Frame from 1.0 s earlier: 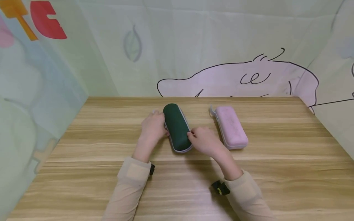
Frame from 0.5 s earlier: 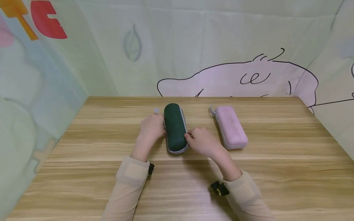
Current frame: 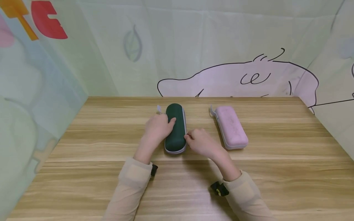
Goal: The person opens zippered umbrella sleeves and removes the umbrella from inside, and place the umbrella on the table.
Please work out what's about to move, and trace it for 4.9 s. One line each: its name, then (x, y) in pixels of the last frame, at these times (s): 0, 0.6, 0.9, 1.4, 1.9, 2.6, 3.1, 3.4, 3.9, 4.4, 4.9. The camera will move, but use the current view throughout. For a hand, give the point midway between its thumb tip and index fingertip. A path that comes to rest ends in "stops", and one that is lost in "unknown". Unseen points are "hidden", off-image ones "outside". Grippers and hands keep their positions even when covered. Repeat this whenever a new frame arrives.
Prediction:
dark green zippered hard case: (175, 128) (175, 128) (175, 128) (174, 128) (170, 129) (166, 129) stops
left hand: (165, 123) (175, 117) (174, 117) (170, 116) (162, 115) (153, 114) (148, 115) (148, 114) (148, 112) stops
right hand: (180, 140) (179, 138) (181, 140) (178, 139) (178, 139) (178, 137) (178, 133) (176, 127) (165, 123) stops

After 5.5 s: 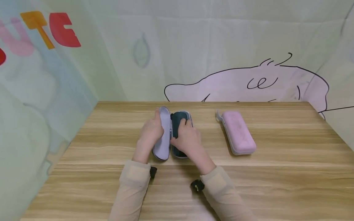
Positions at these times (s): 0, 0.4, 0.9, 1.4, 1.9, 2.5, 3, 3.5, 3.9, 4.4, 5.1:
folded dark green umbrella: (180, 134) (180, 133) (179, 131) (182, 130) (183, 129) (186, 125) (189, 125) (195, 125) (196, 127) (197, 131) (197, 134)
right hand: (171, 131) (171, 128) (171, 124) (174, 123) (176, 121) (180, 117) (183, 117) (188, 118) (190, 120) (190, 123) (189, 126)

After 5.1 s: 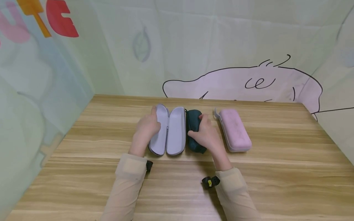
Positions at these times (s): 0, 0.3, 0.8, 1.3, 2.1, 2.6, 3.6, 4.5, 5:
left hand: (149, 114) (149, 114) (149, 113) (149, 113) (149, 109) (155, 106) (176, 112) (196, 118) (212, 127)
right hand: (188, 123) (189, 123) (188, 123) (189, 121) (190, 118) (190, 117) (206, 118) (220, 118) (220, 113)

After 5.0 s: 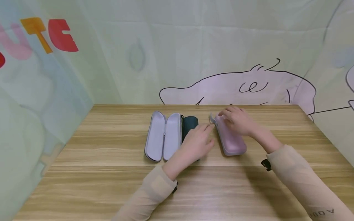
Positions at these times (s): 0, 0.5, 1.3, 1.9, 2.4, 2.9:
left hand: (207, 131) (220, 137) (229, 145) stops
right hand: (215, 118) (211, 116) (208, 115) (204, 118) (205, 120) (208, 119)

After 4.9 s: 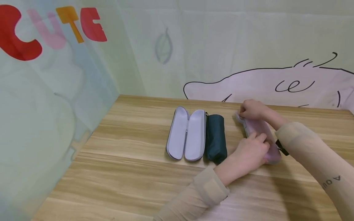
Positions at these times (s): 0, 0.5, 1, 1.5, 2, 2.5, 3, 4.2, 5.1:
left hand: (259, 153) (259, 152) (260, 152) (261, 150) (263, 147) (263, 136) stops
right hand: (232, 115) (234, 114) (236, 113) (239, 112) (239, 112) (239, 113) (239, 115) (242, 113) (246, 113)

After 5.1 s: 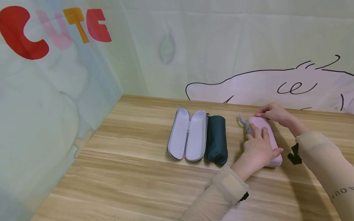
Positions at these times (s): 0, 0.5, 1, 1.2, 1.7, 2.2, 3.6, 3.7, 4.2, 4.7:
left hand: (265, 138) (265, 138) (265, 137) (265, 137) (265, 136) (261, 133) stops
right hand: (248, 115) (252, 116) (256, 117) (257, 117) (259, 120) (258, 121) (260, 124) (261, 124) (261, 126) (262, 127)

